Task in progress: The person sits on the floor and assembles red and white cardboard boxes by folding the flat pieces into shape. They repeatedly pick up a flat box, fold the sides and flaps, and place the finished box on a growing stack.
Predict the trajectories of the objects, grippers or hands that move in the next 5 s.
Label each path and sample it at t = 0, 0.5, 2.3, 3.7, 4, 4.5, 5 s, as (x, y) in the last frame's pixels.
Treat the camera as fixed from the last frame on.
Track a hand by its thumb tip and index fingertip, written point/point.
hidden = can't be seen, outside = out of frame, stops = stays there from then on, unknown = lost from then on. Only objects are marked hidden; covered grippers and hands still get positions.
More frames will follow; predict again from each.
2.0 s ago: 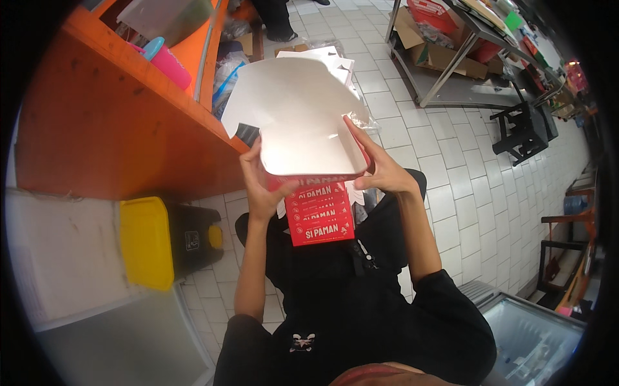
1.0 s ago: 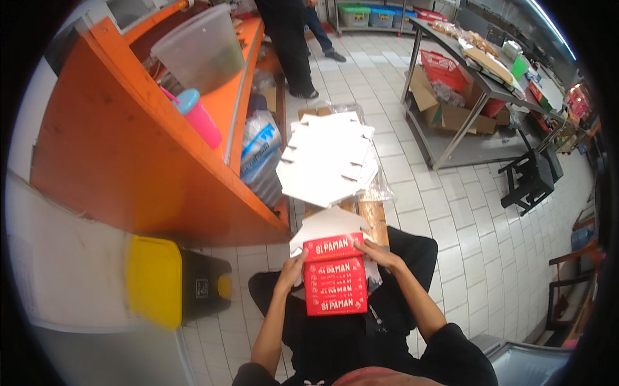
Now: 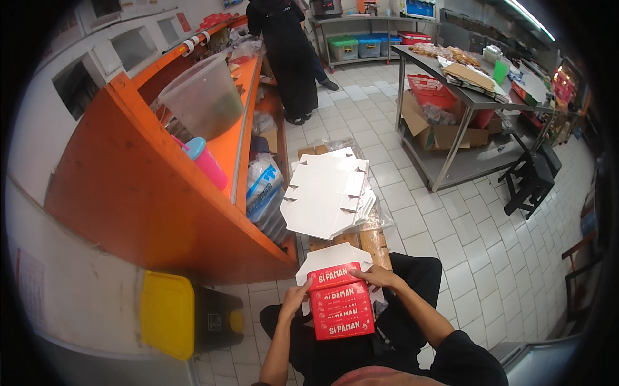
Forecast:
red and white cardboard box: (335, 270) (336, 271) (337, 281) stops
left hand: (310, 280)/(311, 290) (311, 287)/(306, 294) (309, 285)/(315, 288) (309, 301)/(310, 297) (308, 300)/(310, 296) (311, 292)/(310, 284) (309, 293)/(307, 285)
right hand: (352, 271)/(360, 279) (359, 278)/(365, 285) (361, 272)/(358, 279) (326, 299)/(327, 287) (321, 301)/(321, 290) (318, 296)/(318, 290) (319, 295)/(320, 289)

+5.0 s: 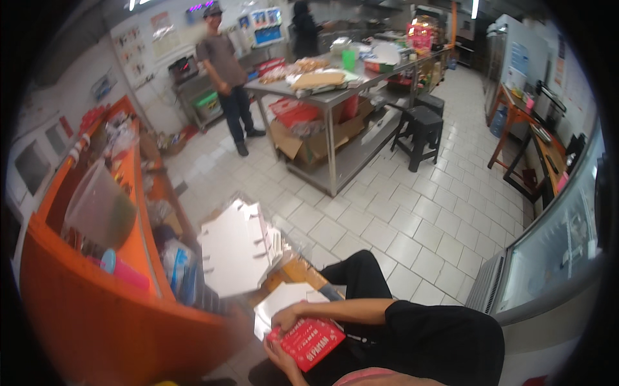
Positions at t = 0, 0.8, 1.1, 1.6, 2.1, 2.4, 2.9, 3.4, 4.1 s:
red and white cardboard box: (234, 249) (234, 248) (233, 247) (232, 246) (233, 243) (222, 249) (320, 312) (320, 312) (305, 298)
left hand: (272, 341)/(266, 335) (270, 361)/(259, 356) (269, 353)/(261, 347) (256, 363)/(250, 358) (257, 359)/(252, 353) (241, 355)/(240, 346) (278, 322)/(281, 309) (289, 325)/(268, 311) (316, 331)/(302, 313)
right hand: (281, 338)/(279, 333) (247, 282)/(247, 274) (242, 277)/(242, 275) (246, 284)/(246, 278) (237, 281)/(234, 277) (242, 242)/(237, 241) (352, 254)/(355, 252) (363, 291)/(370, 289) (331, 332)/(300, 293)

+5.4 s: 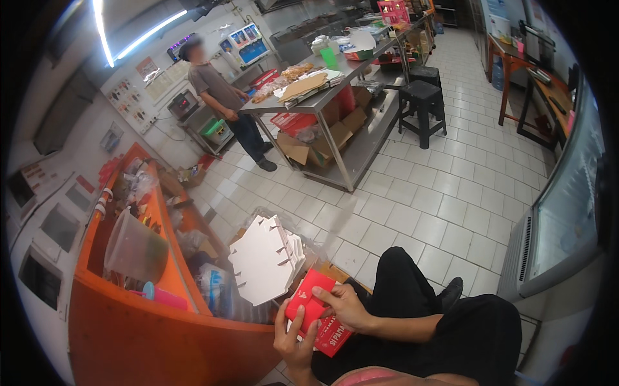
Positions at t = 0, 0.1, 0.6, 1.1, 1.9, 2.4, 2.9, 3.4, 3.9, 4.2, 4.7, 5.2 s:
red and white cardboard box: (311, 297) (309, 295) (312, 295) (319, 289) (326, 289) (294, 292) (311, 292) (304, 273) (294, 286) (313, 293) (305, 285) (319, 318)
left hand: (319, 324)/(304, 309) (318, 321)/(300, 307) (333, 324)/(322, 310) (340, 319)/(327, 304) (320, 307)/(300, 296) (275, 327)/(246, 312) (286, 323)/(273, 325) (279, 313)/(269, 301) (267, 329)/(250, 320) (281, 323)/(264, 315) (283, 325)/(269, 323) (324, 310)/(319, 306)
right hand: (318, 290)/(306, 293) (317, 293)/(306, 296) (317, 294)/(310, 282) (320, 287)/(314, 268) (321, 294)/(312, 278) (325, 271)/(317, 256) (326, 271)/(321, 267) (335, 254)/(328, 260) (345, 271)/(335, 270) (353, 276)/(347, 277) (339, 276)/(338, 277) (349, 285)/(341, 283)

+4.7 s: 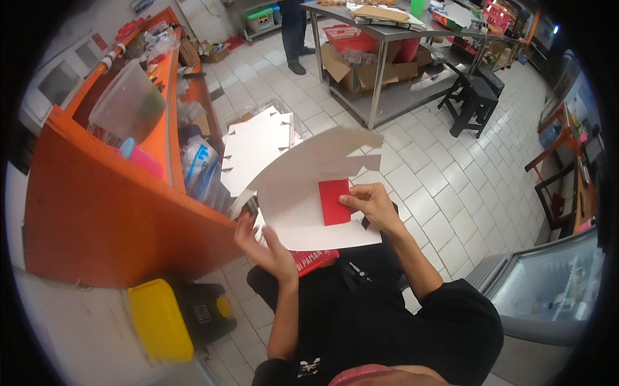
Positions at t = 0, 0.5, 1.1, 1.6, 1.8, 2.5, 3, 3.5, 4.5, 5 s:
red and white cardboard box: (308, 193) (305, 236) (299, 193) (302, 191) (338, 178) (331, 193) (320, 198) (320, 238) (321, 256) (337, 290)
left hand: (267, 229)/(251, 221) (317, 229)/(311, 222) (309, 218)/(299, 201) (301, 217)/(307, 208) (306, 261)/(321, 255) (316, 227)/(306, 205) (311, 220)/(295, 199) (289, 230)/(282, 199) (288, 252)/(295, 241) (319, 294)/(318, 283)
right hand: (343, 200)/(340, 200) (350, 214)/(343, 208) (336, 185)/(343, 188) (318, 199)/(315, 187) (353, 168)/(346, 162) (338, 191)/(318, 197) (327, 202)/(320, 210) (342, 215)/(327, 197) (336, 248)/(329, 222) (351, 274)/(343, 268)

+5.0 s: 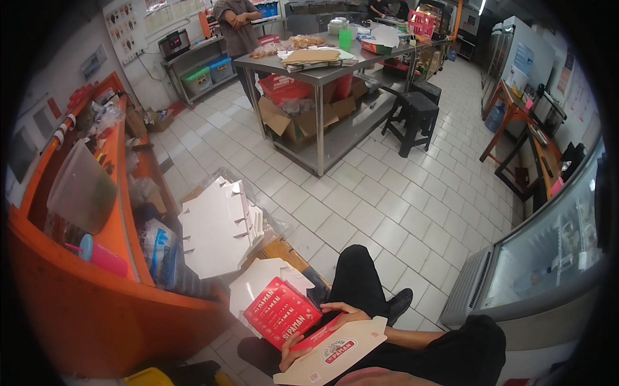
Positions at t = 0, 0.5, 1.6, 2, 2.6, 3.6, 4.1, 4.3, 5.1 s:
red and white cardboard box: (331, 349) (322, 340) (225, 257) (252, 275) (253, 280) (257, 281) (257, 284) (257, 286) (267, 287)
left hand: (315, 357)/(310, 347) (313, 353)/(291, 335) (216, 288)/(199, 281) (238, 298)/(244, 300) (237, 300)/(248, 307) (244, 307)/(245, 312) (243, 308)/(244, 312) (242, 306)/(243, 308) (240, 300)/(249, 299)
right hand: (340, 332)/(331, 328) (342, 324)/(332, 316) (252, 264)/(240, 235) (268, 268)/(270, 264) (266, 277)/(273, 271) (280, 277)/(283, 279) (277, 276)/(282, 278) (279, 277)/(279, 273) (279, 266)/(279, 276)

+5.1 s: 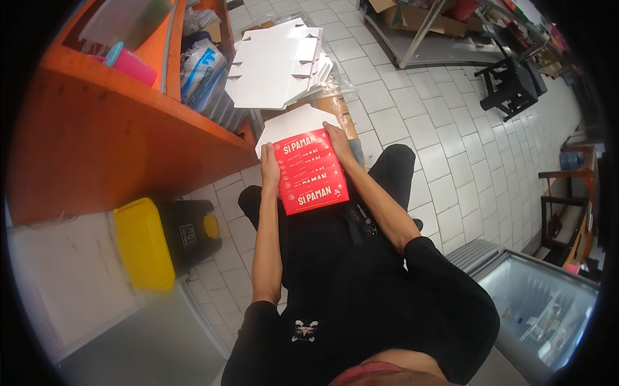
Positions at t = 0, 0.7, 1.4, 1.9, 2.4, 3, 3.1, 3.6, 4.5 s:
red and white cardboard box: (274, 66) (274, 66) (270, 63) (245, 41) (319, 153) (295, 104) (315, 107) (346, 109) (332, 122)
left hand: (267, 143)/(276, 146) (254, 147)/(269, 145) (265, 182)/(263, 178) (243, 178)/(251, 168) (252, 165)/(279, 144) (220, 132)/(214, 120) (257, 144)/(253, 124) (312, 164)/(308, 136) (321, 162)/(317, 142)
right hand: (324, 123)/(319, 134) (331, 120)/(326, 130) (266, 111)/(277, 90) (290, 65)/(288, 48) (401, 156)/(393, 159) (388, 167)/(363, 118) (375, 185)/(349, 111) (345, 113)/(337, 105) (341, 116)/(324, 121)

